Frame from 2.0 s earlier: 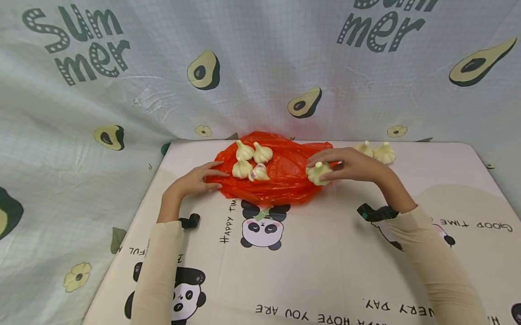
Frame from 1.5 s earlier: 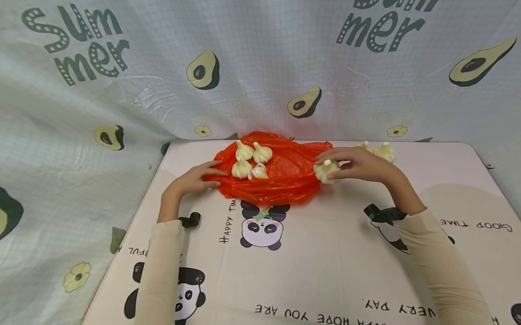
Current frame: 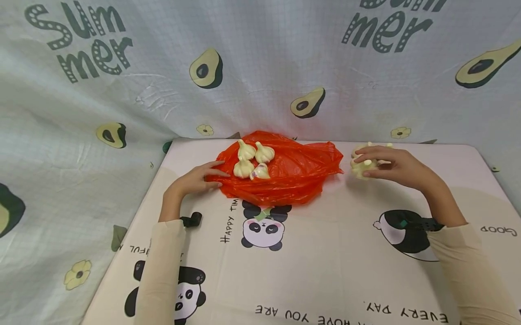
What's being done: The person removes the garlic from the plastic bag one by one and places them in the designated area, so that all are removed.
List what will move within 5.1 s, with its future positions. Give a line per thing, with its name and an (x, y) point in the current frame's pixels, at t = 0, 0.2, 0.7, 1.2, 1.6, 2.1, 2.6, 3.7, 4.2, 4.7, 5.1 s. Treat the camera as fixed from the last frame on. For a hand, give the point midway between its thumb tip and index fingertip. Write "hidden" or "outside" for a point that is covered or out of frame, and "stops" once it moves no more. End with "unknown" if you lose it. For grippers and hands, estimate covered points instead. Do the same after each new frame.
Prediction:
large white garlic bulb: (362, 166) (367, 166) (378, 164) (393, 164) (400, 164) (407, 163) (411, 161) (414, 157) (417, 155) (413, 157) (410, 159)
right hand: (356, 169) (360, 169) (372, 164) (384, 163) (391, 163) (398, 160) (401, 156) (404, 151) (407, 147) (402, 152) (401, 155)

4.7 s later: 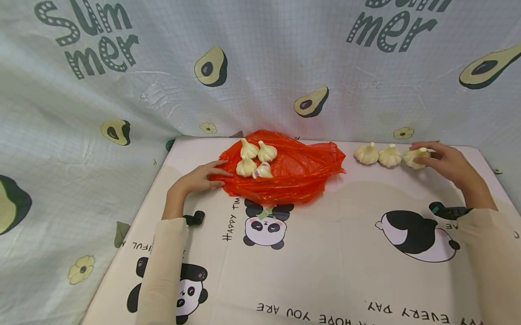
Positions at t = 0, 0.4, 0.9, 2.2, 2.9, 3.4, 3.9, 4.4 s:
right hand: (406, 152) (404, 156) (405, 154) (404, 140) (381, 152) (361, 158) (344, 162) (334, 163)

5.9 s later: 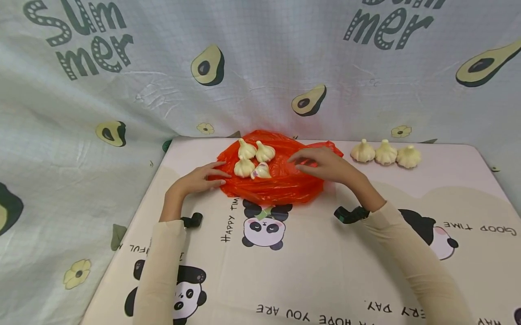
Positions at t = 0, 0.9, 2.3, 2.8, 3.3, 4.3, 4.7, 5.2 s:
purple-tinged garlic bulb: (260, 172) (260, 172) (260, 172) (263, 176) (263, 170) (283, 164) (286, 158) (291, 154)
right hand: (290, 166) (260, 168) (258, 169) (257, 181) (259, 176) (278, 170) (283, 166) (283, 160)

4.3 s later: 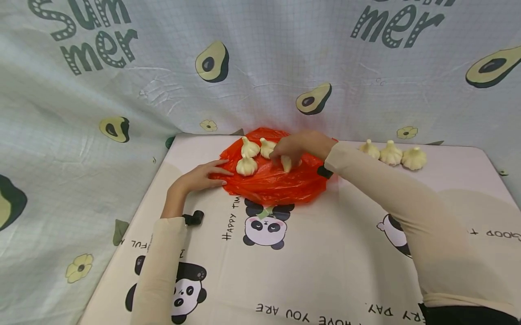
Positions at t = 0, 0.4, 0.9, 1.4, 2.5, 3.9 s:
purple-tinged garlic bulb: (287, 162) (290, 157) (295, 153) (309, 155) (346, 157) (377, 164)
right hand: (281, 169) (286, 165) (287, 159) (301, 162) (336, 162) (368, 168)

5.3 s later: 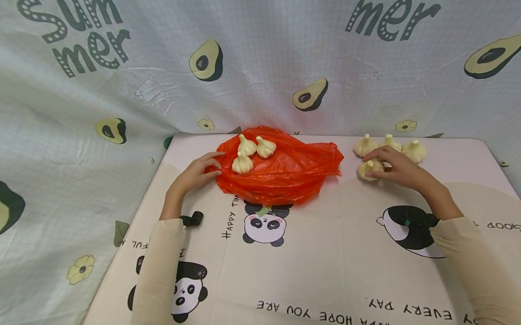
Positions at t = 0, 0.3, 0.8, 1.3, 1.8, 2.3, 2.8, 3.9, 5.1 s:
right hand: (362, 170) (362, 167) (360, 166) (364, 163) (356, 157) (327, 158) (289, 160) (254, 154) (243, 157)

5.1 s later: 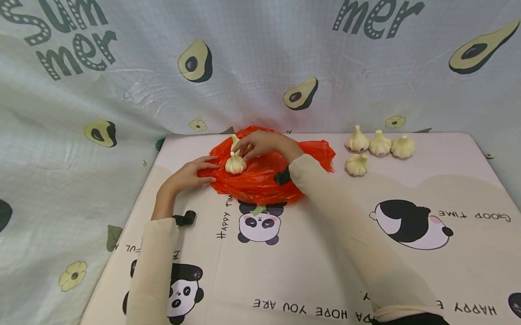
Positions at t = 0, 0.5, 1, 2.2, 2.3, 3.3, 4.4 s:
white garlic bulb: (235, 164) (236, 166) (237, 168) (240, 167) (241, 169) (273, 167) (340, 161)
right hand: (236, 157) (232, 162) (235, 167) (233, 170) (235, 172) (267, 171) (335, 165)

